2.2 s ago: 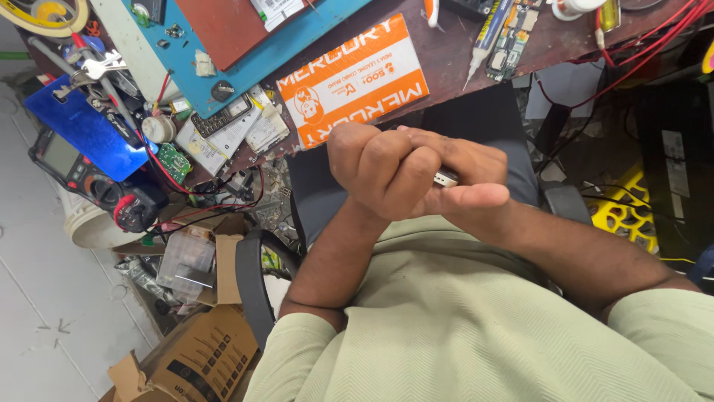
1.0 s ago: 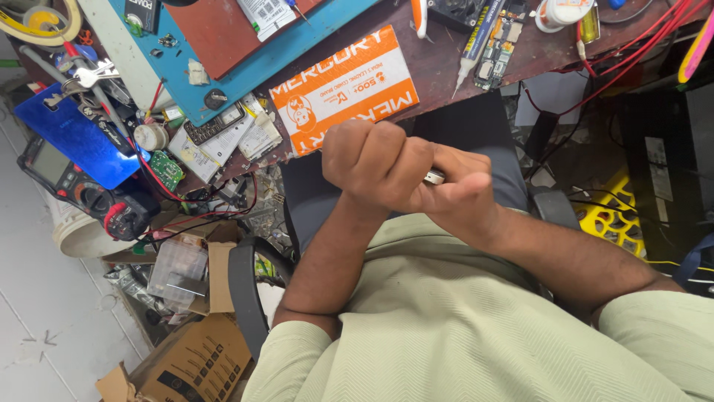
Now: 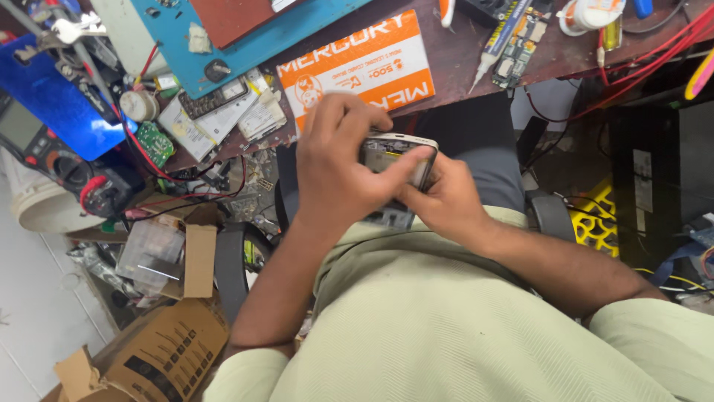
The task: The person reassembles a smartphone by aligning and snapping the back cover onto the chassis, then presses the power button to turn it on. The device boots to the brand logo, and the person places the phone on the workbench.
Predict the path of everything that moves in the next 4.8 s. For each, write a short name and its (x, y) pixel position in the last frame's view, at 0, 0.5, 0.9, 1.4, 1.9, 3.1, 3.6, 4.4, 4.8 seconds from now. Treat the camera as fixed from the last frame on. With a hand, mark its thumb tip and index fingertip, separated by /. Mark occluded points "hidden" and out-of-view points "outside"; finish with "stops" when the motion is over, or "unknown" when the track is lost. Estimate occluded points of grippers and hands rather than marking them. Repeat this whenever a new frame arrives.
black realme smartphone: (396, 179) (367, 215) (367, 223) (378, 233) (391, 251) (400, 227) (373, 216) (344, 214) (341, 216)
gold-edged phone back frame: (398, 181) (369, 219) (368, 227) (383, 238) (391, 255) (400, 234) (376, 221) (343, 218) (342, 222)
left hand: (418, 155)/(380, 134) (379, 202)/(362, 176) (386, 219)/(360, 193) (404, 249)/(385, 230) (403, 257)/(388, 240) (404, 231)/(401, 222) (393, 223)/(374, 207) (335, 216)/(318, 213) (320, 221)/(322, 216)
right hand: (395, 184)/(395, 161) (461, 69)/(463, 52) (484, 100)/(474, 73) (492, 126)/(479, 115) (430, 252)/(420, 241) (427, 228)/(421, 230) (421, 239)/(414, 232) (356, 212)/(349, 205) (357, 219)/(353, 211)

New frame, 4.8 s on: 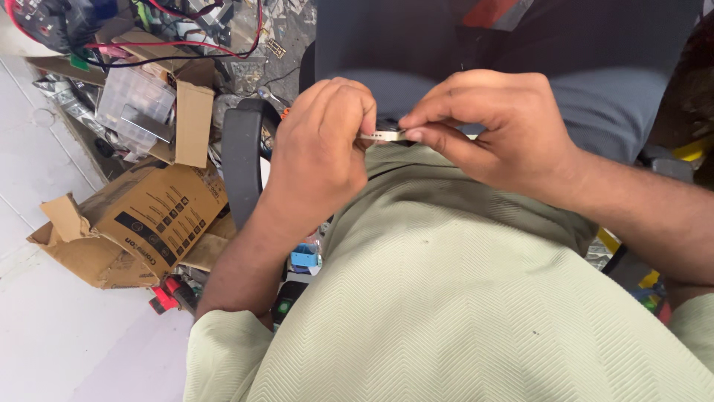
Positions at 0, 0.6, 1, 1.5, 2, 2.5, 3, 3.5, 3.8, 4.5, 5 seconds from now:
black realme smartphone: (387, 127) (401, 141) (403, 136) (402, 129) (384, 118) (382, 118) (378, 110) (373, 104) (366, 106) (365, 116) (365, 117)
gold-edged phone back frame: (386, 136) (397, 153) (399, 144) (399, 128) (384, 123) (384, 122) (379, 120) (371, 119) (366, 117) (361, 125) (362, 128)
left hand: (352, 126)/(360, 121) (369, 142)/(374, 139) (372, 131)/(380, 127) (374, 115)/(379, 113) (354, 115)/(347, 109) (345, 107)/(336, 106) (333, 106)/(334, 105) (331, 103)/(320, 108) (316, 101)/(297, 101) (306, 102)/(282, 109) (306, 108)/(285, 118)
right hand: (410, 138)/(408, 123) (452, 134)/(435, 139) (451, 133)/(437, 137) (439, 127)/(420, 117) (420, 130)/(413, 117) (435, 119)/(413, 118) (425, 126)/(416, 117) (409, 124)/(409, 115) (421, 131)/(410, 120) (425, 144)/(419, 128) (418, 140)/(419, 130)

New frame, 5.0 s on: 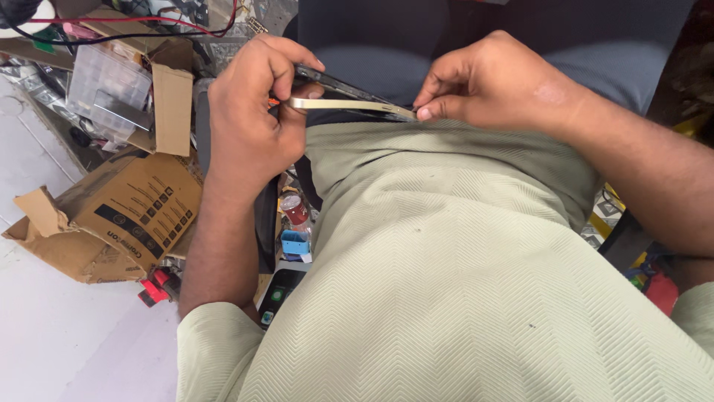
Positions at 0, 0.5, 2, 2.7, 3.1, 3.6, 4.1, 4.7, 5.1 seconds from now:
black realme smartphone: (363, 95) (372, 116) (403, 66) (533, 127) (478, 123) (468, 140) (461, 132) (478, 126) (481, 122)
gold-edged phone back frame: (359, 106) (366, 125) (418, 78) (542, 148) (490, 151) (476, 159) (472, 147) (482, 138) (485, 135)
left hand: (299, 86)/(278, 97) (316, 104)/(304, 112) (329, 75)/(282, 78) (504, 118)/(513, 123) (473, 127)/(462, 125) (438, 134)/(437, 139) (444, 135)/(432, 131) (482, 131)/(450, 134) (501, 129)/(449, 127)

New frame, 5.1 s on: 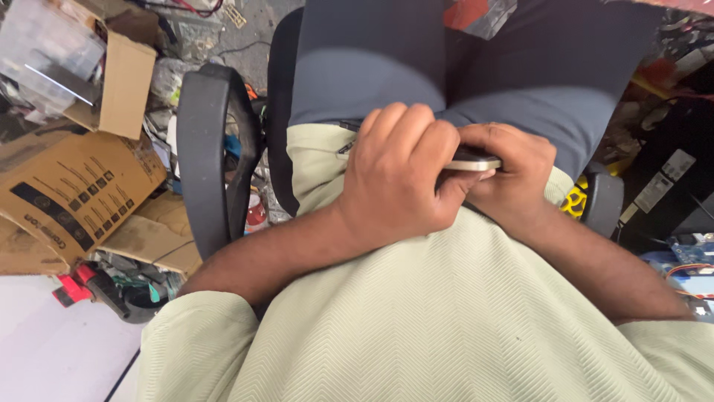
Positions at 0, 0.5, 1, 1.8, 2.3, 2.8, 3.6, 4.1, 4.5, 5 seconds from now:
black realme smartphone: (464, 153) (496, 110) (487, 126) (511, 130) (509, 59) (507, 46) outside outside (457, 6) (457, 56)
gold-edged phone back frame: (466, 165) (517, 100) (522, 158) outside hidden hidden hidden hidden hidden hidden
left hand: (486, 163)/(440, 155) (447, 59)/(523, 97) (471, 88)/(525, 143) (482, 84)/(534, 141) (439, 16)/(540, 68) (450, 39)/(533, 38) (456, 74)/outside (460, 82)/outside (445, 88)/outside (375, 144)/(481, 84)
right hand: (441, 156)/(456, 133) (525, 98)/(575, 13) (557, 103)/outside outside unknown

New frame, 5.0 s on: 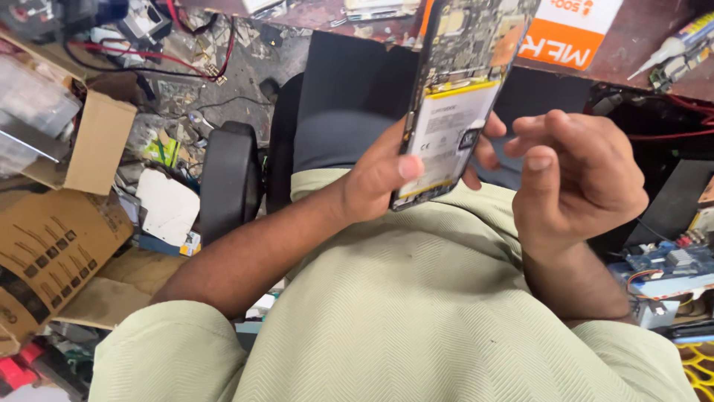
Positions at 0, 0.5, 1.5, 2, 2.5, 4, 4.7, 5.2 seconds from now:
black realme smartphone: (460, 100) (466, 133) (471, 162) (476, 151) (466, 152) (481, 152) (445, 116) (478, 117)
left hand: (410, 162)/(473, 119) (425, 203)/(479, 155) (425, 218)/(483, 178) (431, 211)/(491, 164) (443, 211)/(478, 149) (439, 208)/(495, 157) (402, 147)/(450, 91) (473, 163)/(434, 72)
right hand: (534, 143)/(551, 113) (526, 136)/(566, 72) (548, 135)/(535, 91) (528, 127)/(533, 73) (491, 110)/(498, 63) (521, 142)/(546, 55) (491, 155)/(521, 105) (501, 164)/(496, 159)

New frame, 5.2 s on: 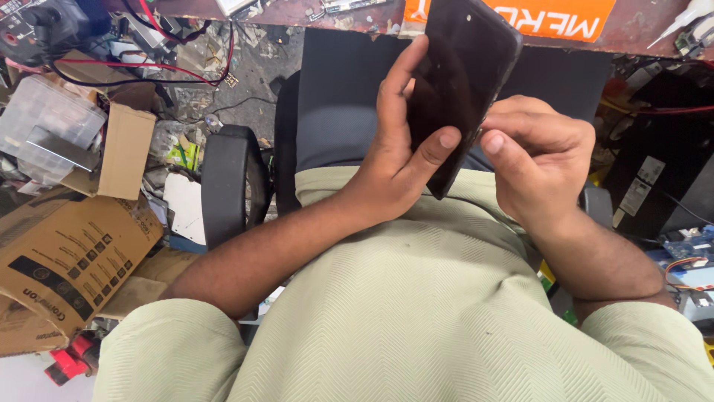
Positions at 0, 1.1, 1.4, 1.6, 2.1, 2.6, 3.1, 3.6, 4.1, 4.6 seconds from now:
black realme smartphone: (460, 89) (461, 67) (461, 65) (465, 60) (466, 59) (467, 57) (452, 45) (467, 39) (461, 47) (458, 49)
left hand: (453, 135)/(412, 47) (459, 122)/(389, 33) (456, 115)/(384, 24) (456, 117)/(384, 25) (457, 115)/(385, 26) (459, 114)/(386, 25) (437, 100)/(384, 18) (438, 90)/(446, 45) (436, 143)/(416, 40) (437, 135)/(417, 41)
right hand: (488, 137)/(483, 132) (499, 106)/(484, 103) (501, 92)/(482, 95) (505, 92)/(484, 94) (506, 90)/(487, 86) (522, 84)/(477, 84) (460, 113)/(462, 84) (482, 89)/(480, 52) (473, 96)/(470, 63) (469, 97)/(471, 58)

